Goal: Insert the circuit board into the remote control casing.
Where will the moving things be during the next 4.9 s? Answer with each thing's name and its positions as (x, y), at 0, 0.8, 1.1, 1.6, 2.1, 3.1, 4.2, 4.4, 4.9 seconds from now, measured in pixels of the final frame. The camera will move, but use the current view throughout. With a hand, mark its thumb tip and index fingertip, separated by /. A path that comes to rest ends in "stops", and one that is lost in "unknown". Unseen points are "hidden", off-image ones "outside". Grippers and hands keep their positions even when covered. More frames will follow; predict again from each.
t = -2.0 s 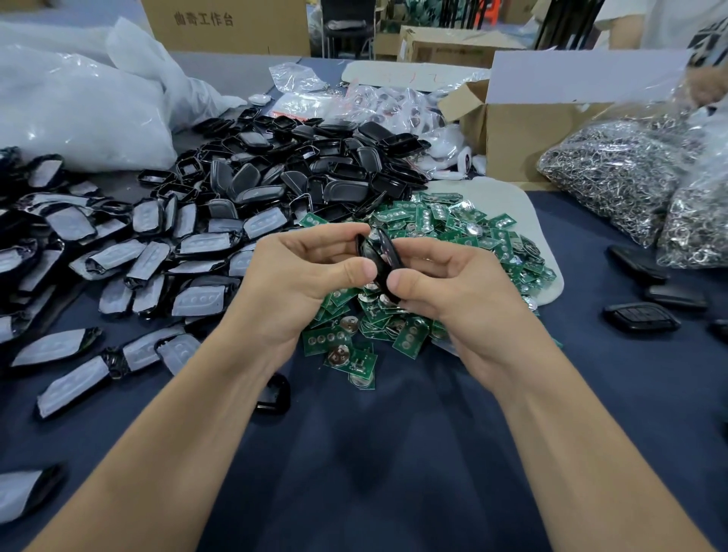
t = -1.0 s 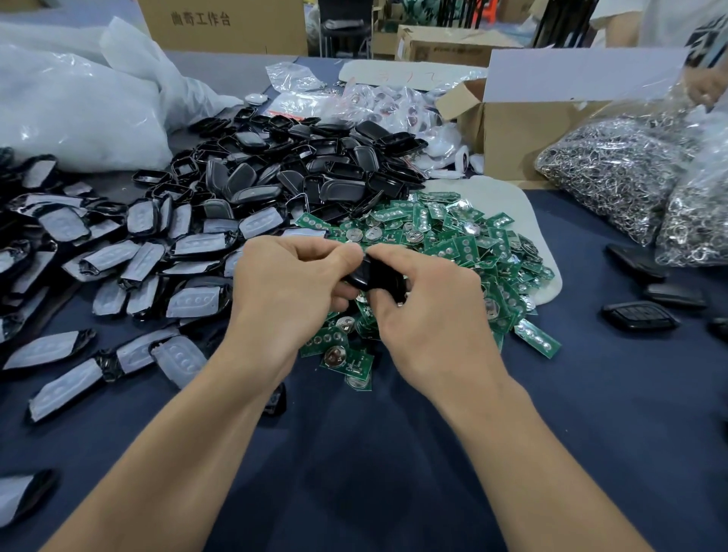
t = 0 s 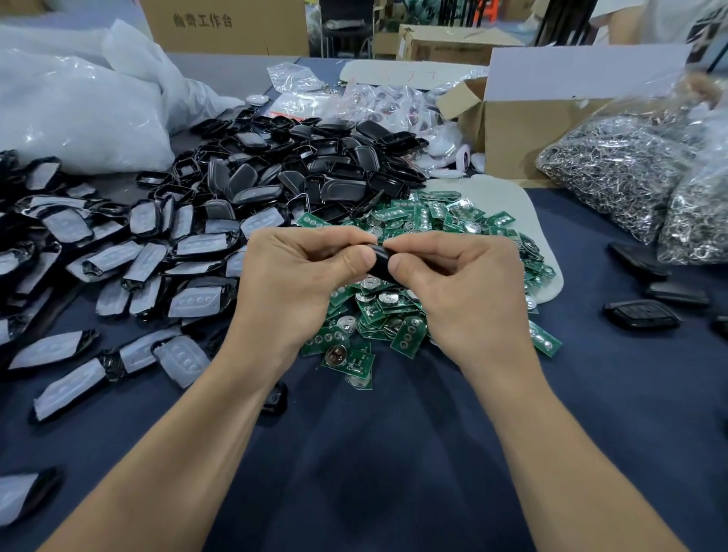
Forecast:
black assembled remote control: (381, 263) (395, 255) (391, 246) (392, 257) (392, 243) (379, 250) (379, 249) (382, 234) (388, 260)
left hand: (376, 252)/(377, 234) (374, 248)/(378, 229) (368, 239)/(374, 227) (379, 259)/(381, 235) (381, 247)/(383, 222) (395, 253)/(399, 227) (378, 264)/(376, 225) (374, 252)/(366, 214) (412, 282)/(404, 238)
right hand: (393, 258)/(385, 241) (383, 259)/(381, 232) (390, 260)/(392, 234) (386, 267)/(383, 250) (396, 255)/(383, 240) (394, 261)/(400, 237) (396, 273)/(399, 246) (393, 265)/(401, 246) (380, 288)/(360, 278)

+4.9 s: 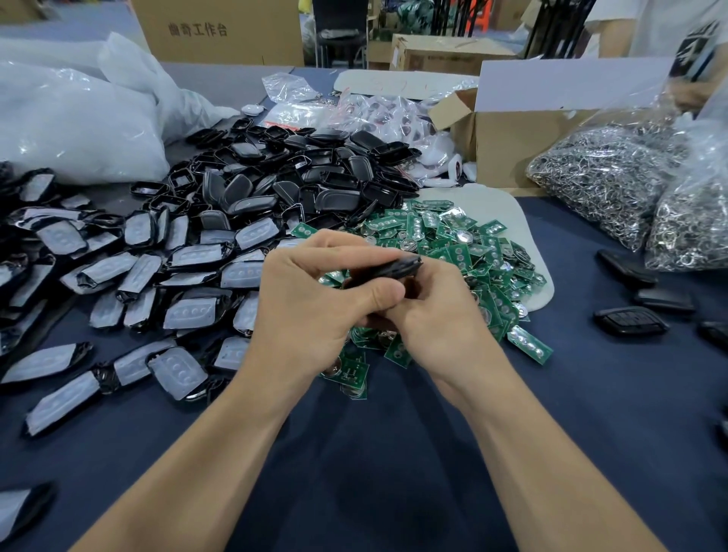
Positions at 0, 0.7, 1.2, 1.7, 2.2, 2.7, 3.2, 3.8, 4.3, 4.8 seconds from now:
black assembled remote control: (383, 271) (380, 270) (425, 262) hidden hidden hidden hidden hidden hidden hidden
black remote casing half: hidden hidden hidden hidden hidden hidden hidden (281, 204) (308, 264) (333, 270)
green circuit board: hidden hidden hidden hidden hidden hidden (360, 256) (369, 271) (361, 274) (358, 277)
left hand: (407, 293)/(399, 250) (406, 276)/(407, 243) (418, 261)/(423, 233) (535, 311)/(567, 301) (300, 265)/(293, 225) (281, 270)/(256, 233) (278, 208)/(296, 178) (286, 217)/(282, 201) (305, 241)/(328, 231) (329, 299)/(356, 246)
right hand: (376, 298)/(356, 288) (366, 304)/(347, 290) (426, 294)/(421, 289) (564, 299)/(570, 287) (327, 290)/(331, 253) (331, 266)/(324, 257) (363, 249)/(349, 237) (365, 250)/(370, 253) (368, 261)/(365, 258) (366, 268)/(365, 261)

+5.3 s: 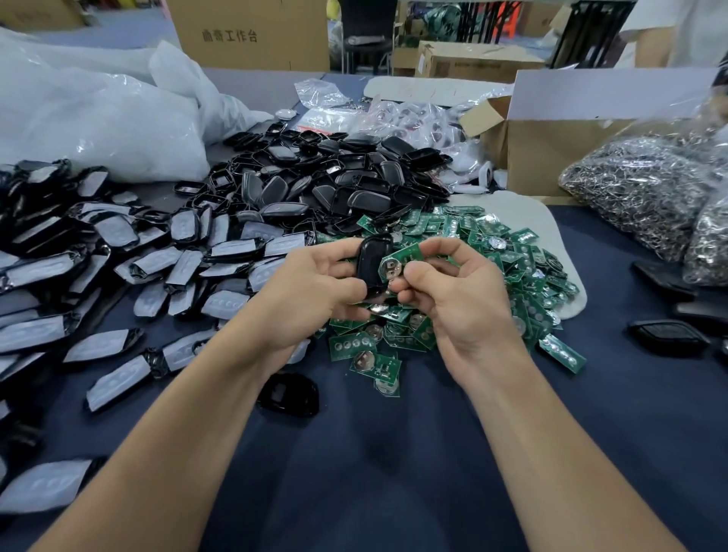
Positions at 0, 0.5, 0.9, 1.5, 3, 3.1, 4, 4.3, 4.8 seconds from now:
black remote casing half: (373, 264) (371, 259) (369, 254) (372, 251) (387, 264) (387, 264) (389, 269) (379, 270) (224, 222)
green circuit board: (402, 262) (402, 262) (407, 257) (417, 246) (388, 264) (388, 262) (390, 267) (379, 267) (222, 215)
left hand: (365, 292)/(388, 255) (364, 283)/(380, 249) (362, 279)/(375, 244) (368, 277)/(373, 243) (377, 281)/(380, 261) (376, 279)/(383, 260) (380, 279)/(388, 261) (380, 288)/(394, 252) (237, 232)/(232, 212)
right hand: (403, 270)/(415, 254) (407, 262)/(414, 247) (418, 246)/(413, 251) (417, 248)/(421, 252) (387, 268)/(397, 283) (386, 268)/(400, 285) (390, 268)/(389, 271) (387, 271)/(380, 239) (313, 282)/(279, 257)

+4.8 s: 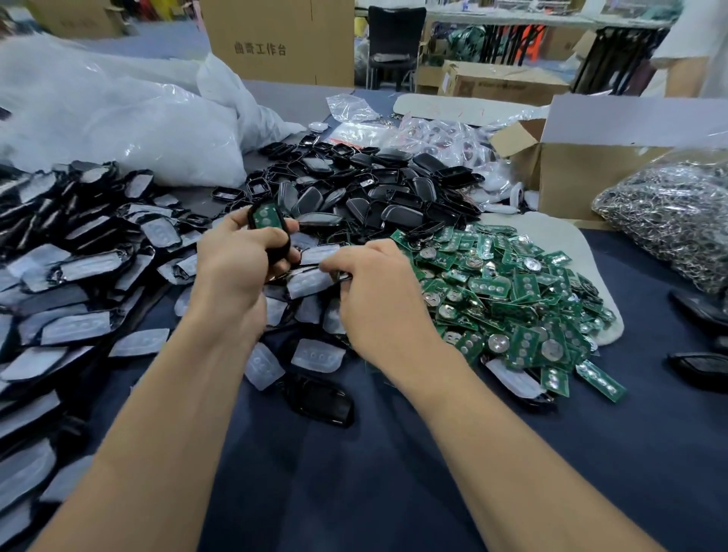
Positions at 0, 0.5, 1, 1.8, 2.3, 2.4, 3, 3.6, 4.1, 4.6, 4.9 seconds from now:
black remote casing half: (268, 229) (278, 229) (389, 272) (392, 276) (378, 270) (375, 273) (386, 282) (377, 267) (375, 266) (384, 277) (381, 274)
green circuit board: (267, 222) (277, 222) (392, 268) (394, 271) (380, 267) (376, 268) (390, 275) (379, 261) (376, 262) (385, 275) (384, 271)
black casing half with gray button pad: (312, 281) (361, 254) (440, 290) (437, 300) (432, 282) (425, 283) (446, 299) (442, 286) (436, 289) (428, 299) (429, 297)
left hand: (280, 239)/(277, 219) (287, 240)/(277, 217) (393, 289)/(402, 258) (413, 289)/(417, 264) (405, 279)/(407, 266) (399, 282)/(401, 270) (403, 276)/(418, 271) (393, 258)/(411, 251) (415, 269)/(417, 259) (431, 291)/(407, 299) (424, 294)/(417, 295)
right hand: (352, 291)/(319, 266) (375, 256)/(350, 259) (444, 297)/(443, 293) (442, 317)/(452, 311) (459, 287)/(469, 270) (445, 302)/(450, 255) (438, 318)/(438, 302) (452, 282)/(427, 265) (442, 288)/(435, 278) (427, 311)/(436, 292) (436, 298)/(415, 293)

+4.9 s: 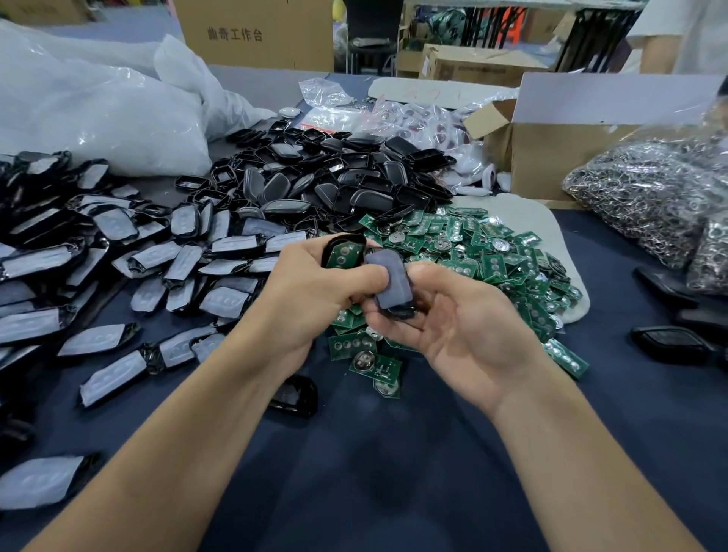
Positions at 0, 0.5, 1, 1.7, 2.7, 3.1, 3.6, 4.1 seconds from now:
black remote casing half: (341, 259) (341, 266) (364, 259) (367, 264) (379, 265) (396, 259) (400, 271) (398, 268)
green circuit board: (344, 257) (340, 266) (366, 257) (368, 261) (383, 257) hidden hidden hidden
black casing half with gray button pad: (390, 282) (405, 268) (407, 265) (402, 266) (397, 268) (404, 259) (406, 270) (405, 267)
left hand: (386, 279)/(378, 281) (359, 230)/(373, 237) (362, 259)/(365, 249) (370, 258)/(369, 248) (384, 265)/(381, 244) (385, 273)/(391, 252) (391, 284)/(401, 246) (389, 288)/(396, 240)
right hand: (397, 282)/(377, 278) (415, 274)/(377, 263) (413, 275)/(404, 246) (406, 276)/(400, 253) (389, 282)/(390, 261) (389, 278)/(404, 253) (392, 289)/(396, 248) (397, 290)/(399, 249)

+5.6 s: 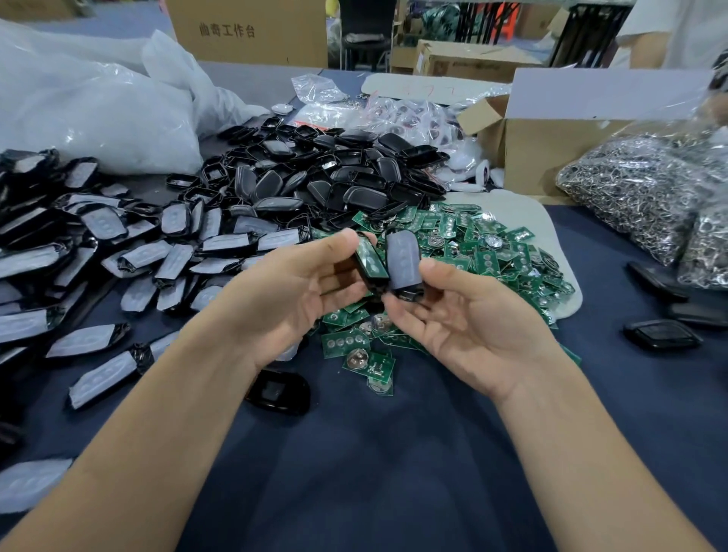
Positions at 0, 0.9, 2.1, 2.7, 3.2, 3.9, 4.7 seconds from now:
black remote casing half: (370, 264) (327, 257) (333, 258) (331, 265) (363, 264) (376, 265) (393, 268)
green circuit board: (370, 259) hidden hidden (341, 279) (363, 260) (376, 261) hidden
black casing half with gray button pad: (404, 264) (385, 282) (388, 286) (405, 266) (400, 269) (406, 265) (399, 267)
left hand: (352, 237)/(375, 247) (369, 257)/(366, 264) (380, 260)/(375, 270) (323, 246)/(351, 247) (352, 258)/(369, 243) (372, 268)/(374, 257) (383, 285)/(401, 263)
right hand: (413, 267)/(391, 264) (398, 282)/(366, 278) (394, 277)/(359, 271) (415, 269)/(383, 254) (402, 271)/(391, 254) (403, 268)/(401, 252) (385, 279)/(396, 249)

